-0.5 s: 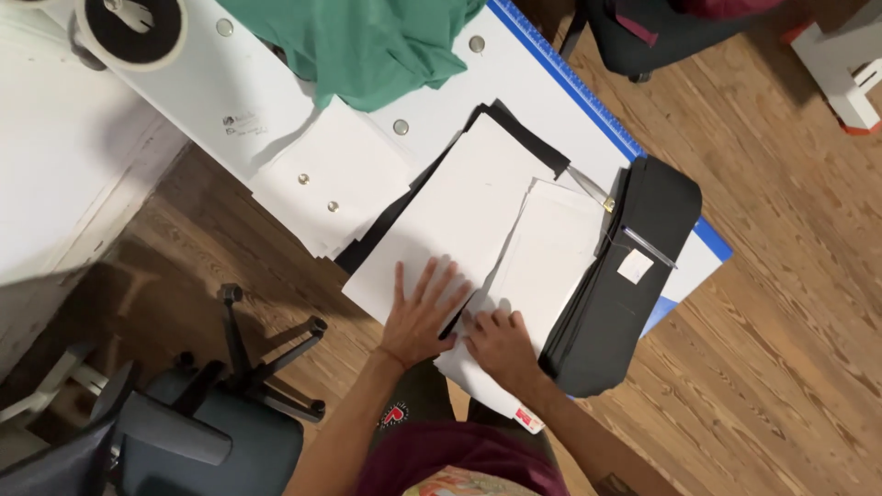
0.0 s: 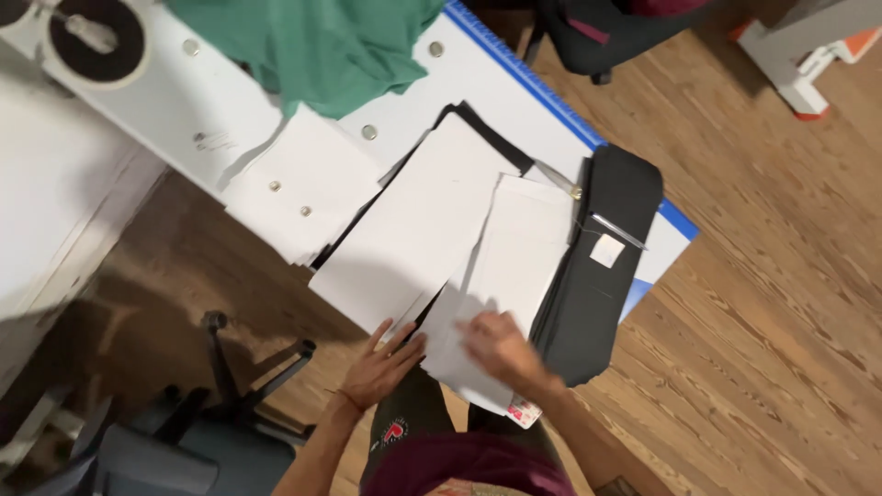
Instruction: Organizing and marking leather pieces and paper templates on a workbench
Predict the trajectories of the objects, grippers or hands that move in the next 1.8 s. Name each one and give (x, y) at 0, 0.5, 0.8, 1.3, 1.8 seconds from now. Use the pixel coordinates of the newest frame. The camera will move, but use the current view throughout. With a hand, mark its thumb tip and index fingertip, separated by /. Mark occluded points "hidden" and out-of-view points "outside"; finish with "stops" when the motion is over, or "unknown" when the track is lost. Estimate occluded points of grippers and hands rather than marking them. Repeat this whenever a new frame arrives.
clear ballpoint pen with blue ends: (619, 231) (618, 225) (552, 297) (525, 310) (531, 308)
left hand: (415, 357)/(427, 348) (482, 315)/(489, 311) (506, 316)/(509, 298) (509, 331)/(505, 301) (508, 329)/(505, 301)
right hand: (472, 340)/(470, 330) (629, 240)/(636, 234) (528, 282)/(535, 278) (500, 294)/(511, 298) (502, 293)/(515, 298)

